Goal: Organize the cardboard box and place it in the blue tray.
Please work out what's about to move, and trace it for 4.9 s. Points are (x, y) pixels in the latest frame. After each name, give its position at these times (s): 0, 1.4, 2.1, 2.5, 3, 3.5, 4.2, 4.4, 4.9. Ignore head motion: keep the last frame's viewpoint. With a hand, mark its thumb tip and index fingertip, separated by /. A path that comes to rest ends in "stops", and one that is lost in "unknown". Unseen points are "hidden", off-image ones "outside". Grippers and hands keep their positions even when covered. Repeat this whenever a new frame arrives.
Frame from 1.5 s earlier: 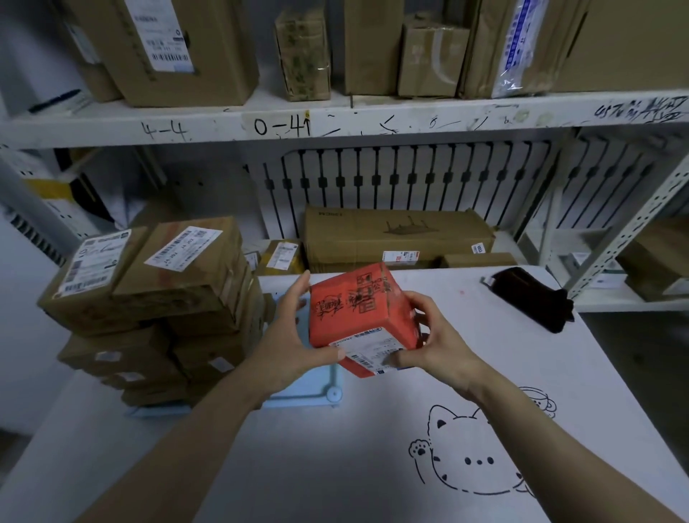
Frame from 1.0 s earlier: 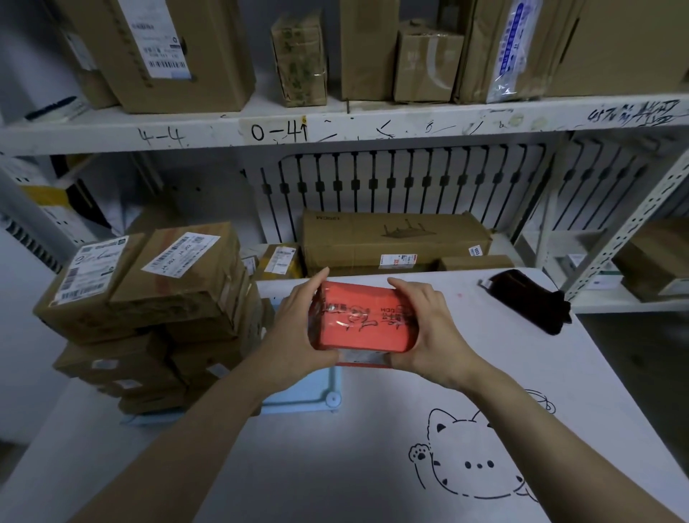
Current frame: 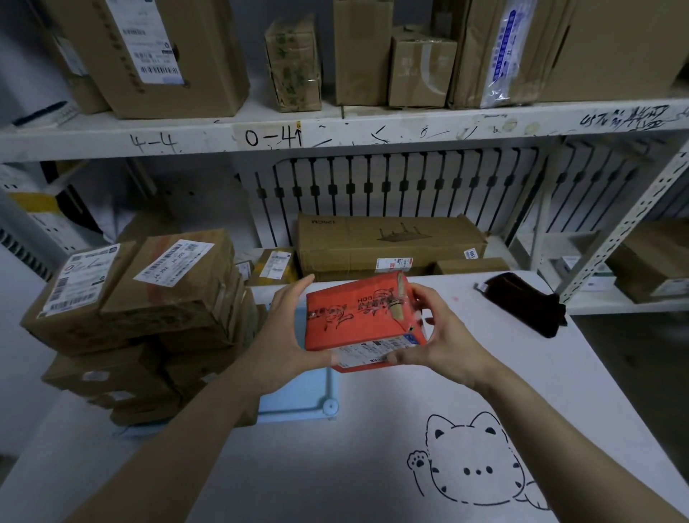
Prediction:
red printed cardboard box: (362, 321) (367, 324) (368, 329) (362, 329) (364, 323) (363, 315) (369, 301) (370, 301) (364, 290)
left hand: (344, 354)/(316, 274) (345, 363)/(331, 287) (357, 370)/(337, 293) (344, 372)/(326, 296) (354, 364)/(342, 286) (344, 360)/(326, 281) (316, 334)/(335, 297) (317, 332)/(333, 299) (322, 316)/(324, 271)
right hand: (391, 359)/(399, 290) (387, 367)/(393, 291) (376, 367)/(398, 272) (386, 362)/(397, 284) (371, 362)/(385, 264) (383, 357)/(392, 279) (400, 314)/(388, 282) (403, 320)/(395, 271) (398, 277)/(375, 266)

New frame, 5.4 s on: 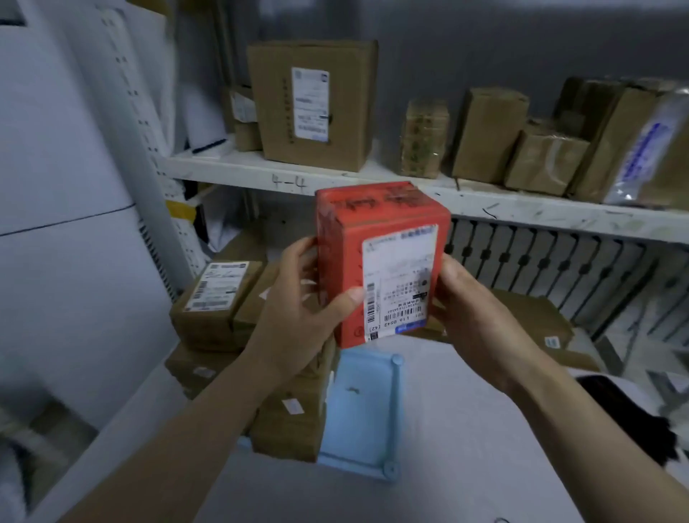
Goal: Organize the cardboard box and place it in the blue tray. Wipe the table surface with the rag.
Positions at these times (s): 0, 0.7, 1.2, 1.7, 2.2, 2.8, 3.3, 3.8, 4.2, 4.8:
red printed cardboard box: (381, 262) (233, 263) (230, 270) (227, 265) (227, 265) hidden hidden hidden hidden hidden
dark brown rag: (630, 418) (630, 418) (630, 418) (630, 418) (630, 418) (629, 400) (593, 395) (562, 398) (469, 370) (468, 440)
left hand: (363, 293)/(331, 238) (161, 235)/(180, 248) (171, 249)/(185, 257) (166, 229)/(147, 215) (439, 394)/(436, 365) (511, 457)/(482, 403) (517, 465)/(484, 406) (481, 446)/(456, 409) (468, 450)/(455, 414) (441, 471)/(428, 425)
right hand: (429, 263)/(406, 245) (211, 246)/(223, 248) (222, 267)/(230, 264) (267, 275)/(272, 272) (462, 377)/(461, 373) (603, 426)/(616, 405) (560, 388)/(577, 378) (555, 395)/(562, 386) (450, 372)/(445, 356) (437, 469)/(423, 452)

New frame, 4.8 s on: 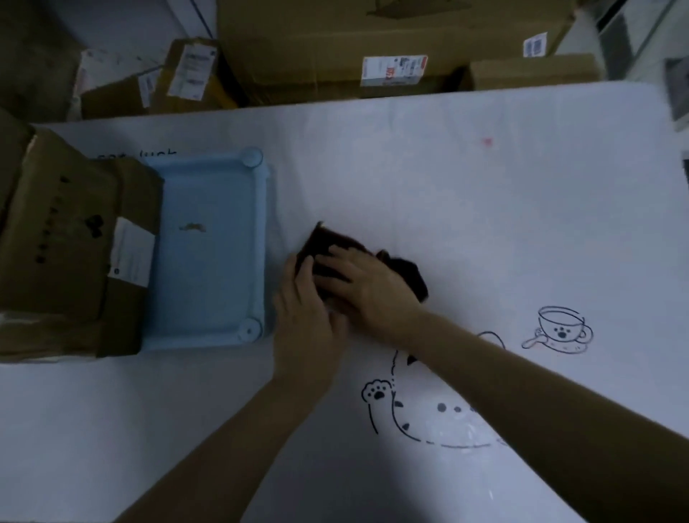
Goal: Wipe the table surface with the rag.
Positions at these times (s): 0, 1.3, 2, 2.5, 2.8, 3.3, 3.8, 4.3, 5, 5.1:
dark brown rag: (361, 270) (677, 286) (492, 428) (673, 504) (523, 486) (319, 430) (302, 257) (327, 404) (548, 485) (526, 500)
left hand: (332, 309)/(309, 255) (491, 306)/(473, 227) (381, 366)/(378, 313) (432, 428)/(425, 349) (378, 434)/(386, 375) (258, 441)/(256, 383) (248, 429)/(245, 371) (232, 432)/(241, 379) (259, 445)/(247, 385) (262, 447)/(248, 385)
right hand: (334, 300)/(317, 283) (629, 284)/(641, 243) (399, 394)/(379, 361) (622, 469)/(642, 429) (483, 441)/(469, 406) (332, 399)/(310, 359) (322, 244)/(310, 200) (359, 384)/(346, 339) (542, 480)/(553, 431) (507, 468)/(528, 424)

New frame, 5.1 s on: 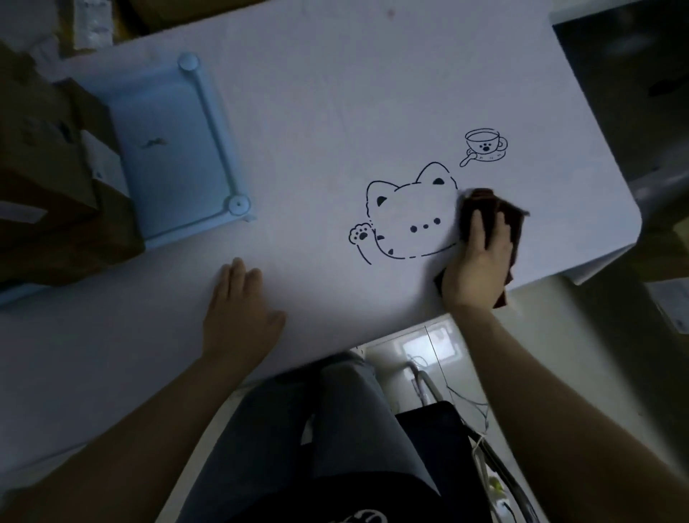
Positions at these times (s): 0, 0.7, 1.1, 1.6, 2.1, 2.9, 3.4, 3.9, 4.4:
dark brown rag: (484, 244) (345, 251) (196, 284) (51, 378) outside outside (137, 374) (348, 245) (322, 305)
left hand: (280, 307)/(252, 266) (149, 367)/(95, 354) (38, 408)/(4, 468) (13, 427)/(30, 425) outside outside (44, 404)/outside (211, 320)/(150, 318) (251, 323)/(211, 288)
right hand: (471, 253)/(477, 217) (327, 264)/(332, 227) (194, 303)/(167, 272) (70, 407)/(15, 401) outside outside (159, 401)/(109, 401) (357, 257)/(332, 233) (334, 328)/(301, 319)

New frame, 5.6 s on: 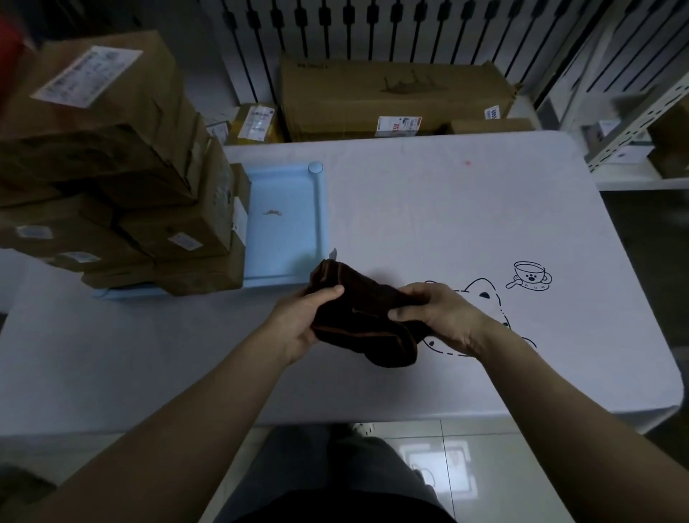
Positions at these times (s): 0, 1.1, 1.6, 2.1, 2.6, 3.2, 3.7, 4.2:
dark brown rag: (364, 314) (384, 283) (381, 318) (376, 320) (364, 330) (336, 292) (287, 209) (284, 222)
left hand: (346, 290)/(343, 287) (345, 292)/(350, 286) (321, 309)/(316, 319) (352, 346)/(356, 330) (351, 325)/(334, 323) (316, 260)/(318, 253) (272, 249)/(272, 251) (308, 276)/(305, 252)
right hand: (387, 315)/(386, 303) (412, 284)/(410, 279) (420, 281)/(422, 272) (403, 336)/(399, 333) (385, 332)/(391, 317) (349, 302)/(337, 311) (292, 218)/(288, 223) (298, 243)/(295, 225)

